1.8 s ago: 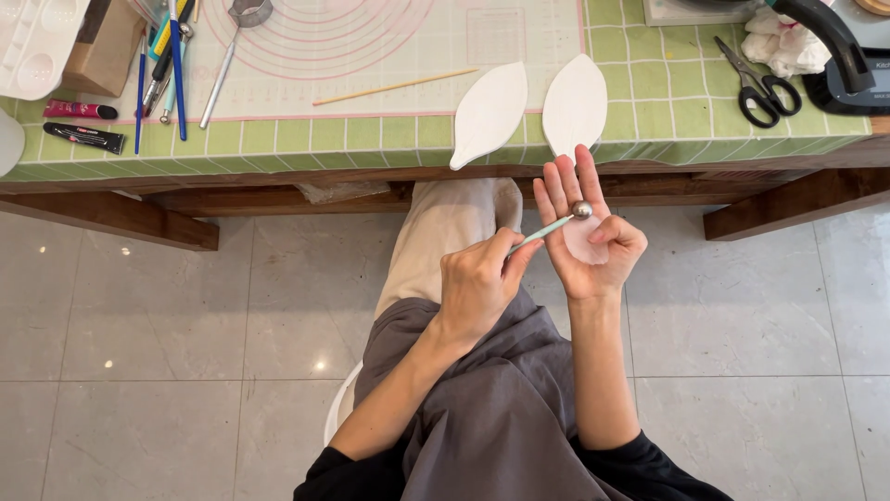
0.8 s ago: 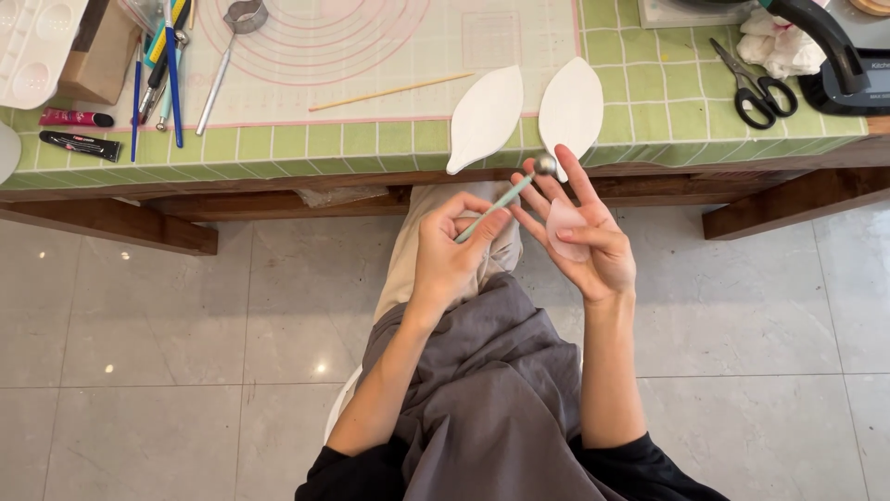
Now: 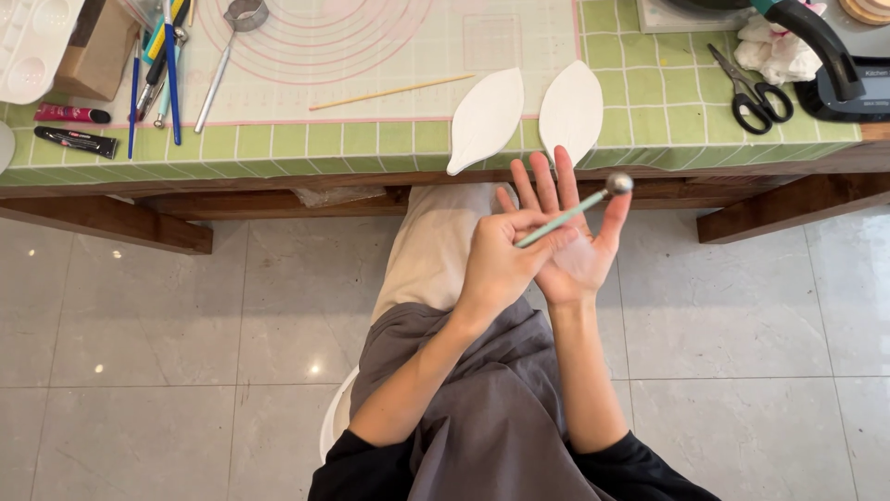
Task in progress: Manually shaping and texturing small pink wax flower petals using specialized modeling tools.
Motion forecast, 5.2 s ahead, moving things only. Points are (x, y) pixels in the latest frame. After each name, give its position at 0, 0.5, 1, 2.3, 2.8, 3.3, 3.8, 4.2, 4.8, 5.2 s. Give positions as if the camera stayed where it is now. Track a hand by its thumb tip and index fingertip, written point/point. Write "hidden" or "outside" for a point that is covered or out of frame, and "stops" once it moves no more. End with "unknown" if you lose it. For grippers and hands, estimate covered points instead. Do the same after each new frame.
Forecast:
mint-handled metal ball tool: (563, 218) (494, 176) (574, 229) hidden hidden hidden (571, 260) (581, 265) (571, 276) (561, 285)
thin wooden skewer: (392, 92) (392, 92) (392, 92) (392, 92) (392, 92) (392, 92) (391, 94) (449, 169) (449, 237) (481, 240)
pale pink wax petal: (574, 255) (593, 238) (624, 248) (633, 260) (633, 260) (631, 259) (643, 257) (660, 264) (657, 270) (649, 276)
left hand: (569, 236)/(568, 228) (497, 189)/(494, 178) (571, 268)/(562, 228) (616, 264)/(620, 254) (615, 258)/(617, 251) (609, 248)/(606, 242) (420, 92)/(415, 82) (452, 126)/(478, 109) (519, 258)/(535, 258) (547, 257)/(565, 262)
right hand: (633, 199)/(557, 149) (668, 196)/(601, 143) (708, 221)/(654, 168) (732, 233)/(643, 153) (730, 233)/(640, 153) (731, 234)/(644, 152) (746, 225)/(647, 153) (771, 228)/(667, 157) (776, 233)/(650, 150) (774, 233)/(641, 147)

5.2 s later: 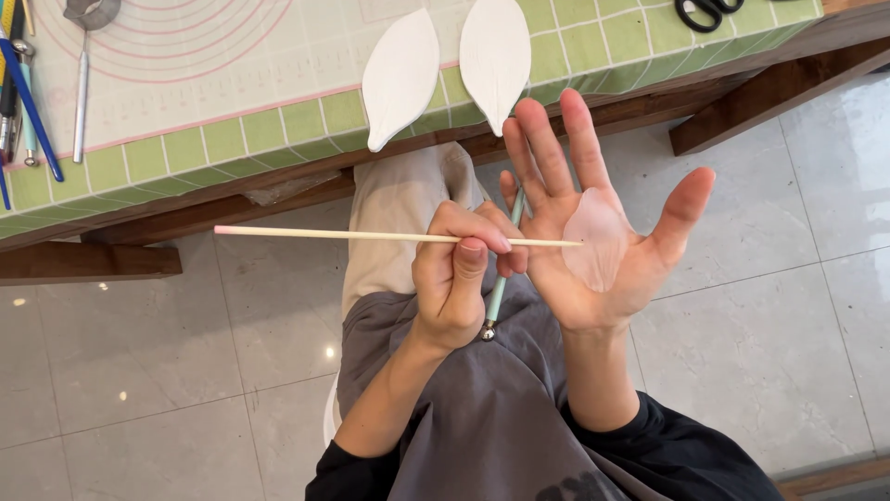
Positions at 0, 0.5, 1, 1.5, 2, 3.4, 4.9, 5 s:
mint-handled metal ball tool: (505, 264) (502, 268) (501, 268) (502, 268) (502, 268) (533, 236) (538, 207) (541, 212)
thin wooden skewer: (399, 237) (400, 239) (399, 234) (399, 238) (402, 236) (360, 61) (342, 70) (342, 70)
pale pink wax petal: (595, 239) (594, 240) (592, 243) (591, 243) (590, 243) (615, 229) (589, 200) (590, 205)
left hand: (472, 243)/(498, 243) (479, 243)/(502, 241) (473, 240)/(497, 242) (474, 241)/(498, 243) (475, 241)/(499, 242) (394, 91)/(392, 41) (530, 222)/(503, 230) (530, 224)/(506, 229)
right hand: (718, 171)/(566, 97) (719, 173)/(567, 98) (716, 174)/(565, 100) (714, 177)/(564, 102) (712, 176)/(564, 103) (730, 183)/(603, 96) (684, 156)/(570, 90) (690, 154)/(573, 88)

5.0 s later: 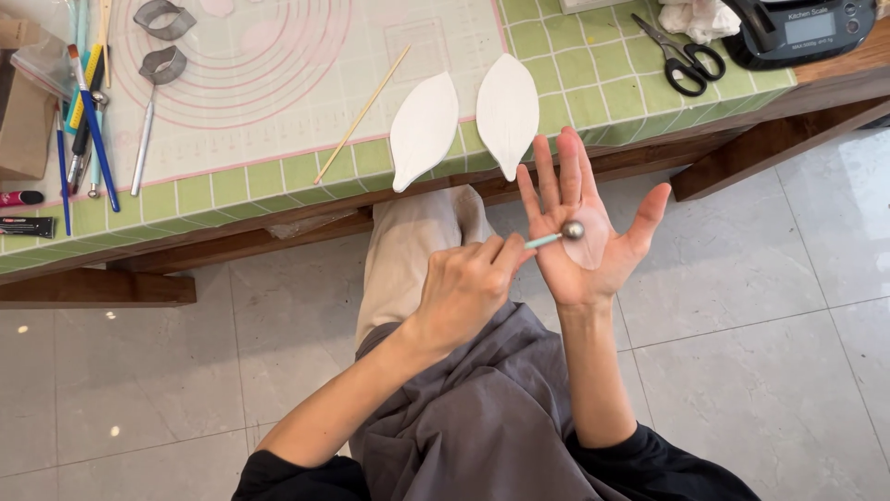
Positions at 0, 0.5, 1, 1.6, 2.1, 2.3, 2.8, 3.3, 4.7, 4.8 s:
mint-handled metal ball tool: (540, 241) (536, 238) (516, 245) (506, 214) (526, 247) (523, 234) (521, 236) (529, 231) (543, 224) (546, 224)
pale pink wax petal: (585, 235) (586, 234) (582, 232) (571, 227) (565, 229) (567, 227) (563, 227) (576, 226) stops
left hand: (529, 252)/(507, 256) (529, 253)/(502, 268) (530, 264)/(508, 252) (498, 225)/(490, 227) (508, 254)/(504, 251) (514, 241)/(499, 243) (498, 250)/(505, 251) (521, 241)/(511, 237) (532, 233)/(517, 244) (531, 233)/(521, 242)
right hand: (675, 190)/(567, 131) (593, 240)/(565, 134) (630, 204)/(565, 127) (578, 237)/(549, 133) (633, 180)/(545, 131) (641, 180)/(548, 133) (655, 182)/(548, 134) (576, 230)/(554, 133) (660, 186)/(575, 136) (663, 187)/(578, 137)

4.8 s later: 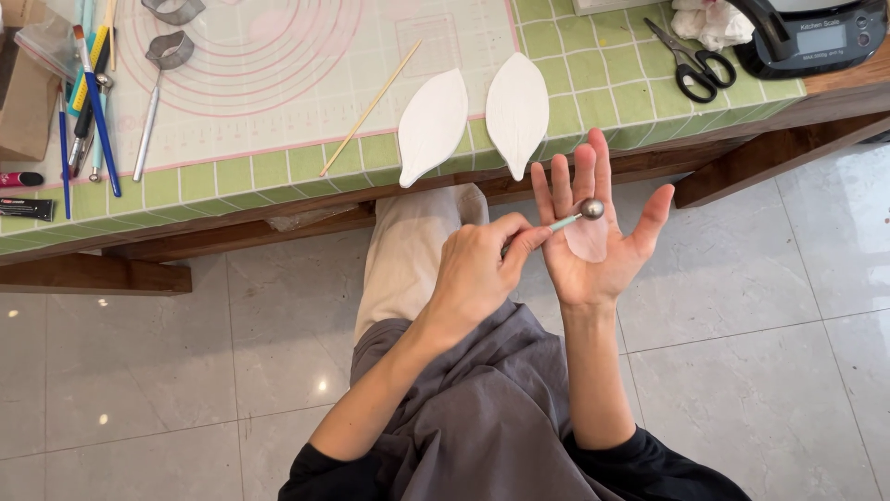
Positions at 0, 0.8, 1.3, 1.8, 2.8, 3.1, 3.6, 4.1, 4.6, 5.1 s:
mint-handled metal ball tool: (559, 224) (503, 49) (483, 63) stops
pale pink wax petal: (587, 234) (602, 225) (577, 222) (509, 216) (479, 236) (482, 239) (487, 242) (488, 244) (485, 240) (475, 223)
left hand: (542, 232)/(531, 241) (490, 62)/(490, 47) (579, 200)/(568, 193) (476, 201)/(473, 176) (449, 225)/(467, 214) (452, 229)/(470, 218) (457, 234)/(472, 219) (462, 234)/(475, 219) (462, 225)/(472, 216) (457, 206)/(467, 198)
right hand: (677, 192)/(594, 137) (704, 198)/(641, 123) (670, 190)/(589, 121) (514, 218)/(494, 207) (487, 240)/(466, 229) (489, 244)/(468, 232) (494, 247)/(474, 234) (493, 248)/(472, 236) (487, 245)/(468, 237) (474, 225)/(457, 218)

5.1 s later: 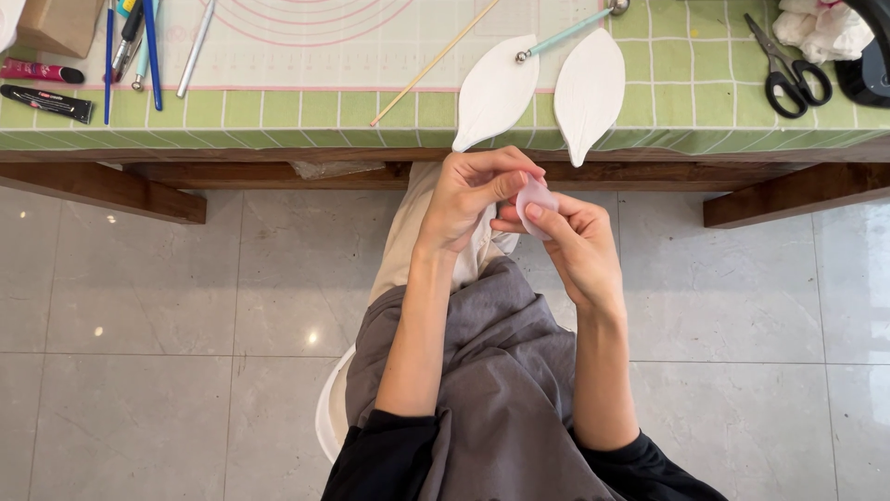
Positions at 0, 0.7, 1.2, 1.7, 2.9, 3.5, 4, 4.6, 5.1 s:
pale pink wax petal: (537, 206) (526, 199) (520, 201) (526, 198) (549, 186) (496, 30) outside stops
left hand: (524, 184)/(534, 177) (509, 176)/(518, 170) (504, 193)/(523, 158) (497, 182)/(524, 152) (542, 184)/(546, 161) (474, 46)/(480, 34) outside outside outside
right hand: (534, 208)/(515, 197) (543, 200)/(518, 198) (530, 216)/(515, 205) (534, 213)/(519, 208) (561, 190)/(562, 174) (583, 174)/(579, 152) (601, 170)/(588, 159) (618, 166)/(607, 157) (615, 83)/(616, 57)

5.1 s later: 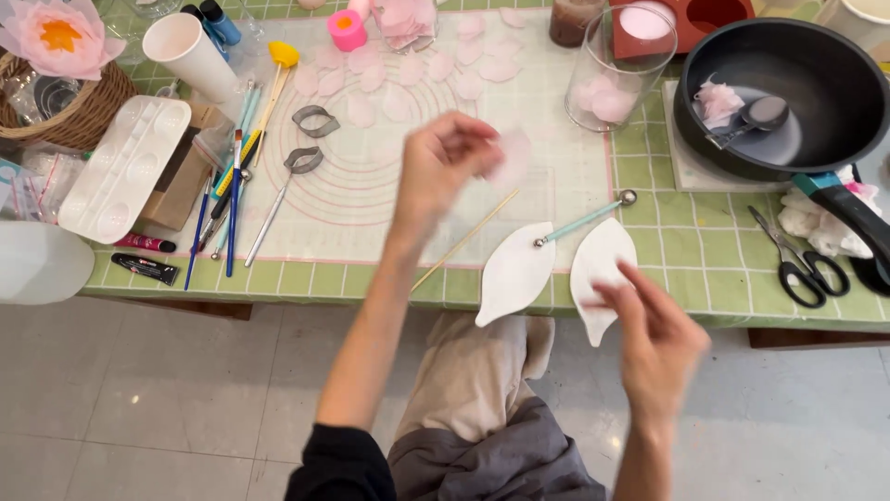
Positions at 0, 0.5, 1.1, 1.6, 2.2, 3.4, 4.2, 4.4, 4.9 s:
pale pink wax petal: (509, 156) (525, 263) (516, 276) (509, 260) (428, 98) stops
pale pink wax petal: (499, 67) (499, 67) (499, 67) (499, 67) (499, 67) hidden (510, 111) (524, 119) (598, 296)
left hand: (499, 154)/(493, 137) (521, 246)/(518, 220) (509, 267)/(508, 248) (513, 252)/(508, 225) (426, 93)/(426, 85) (514, 105)/(526, 101) (510, 105)/(513, 103) (520, 96)/(520, 93) (607, 277)/(609, 272)
right hand: (624, 287)/(624, 259) (545, 263)/(557, 238) (538, 273)/(547, 248) (532, 264)/(536, 241) (686, 200)/(679, 188) (668, 197)/(660, 191) (667, 198)/(656, 193) (668, 198)/(658, 193) (651, 328)/(620, 320)

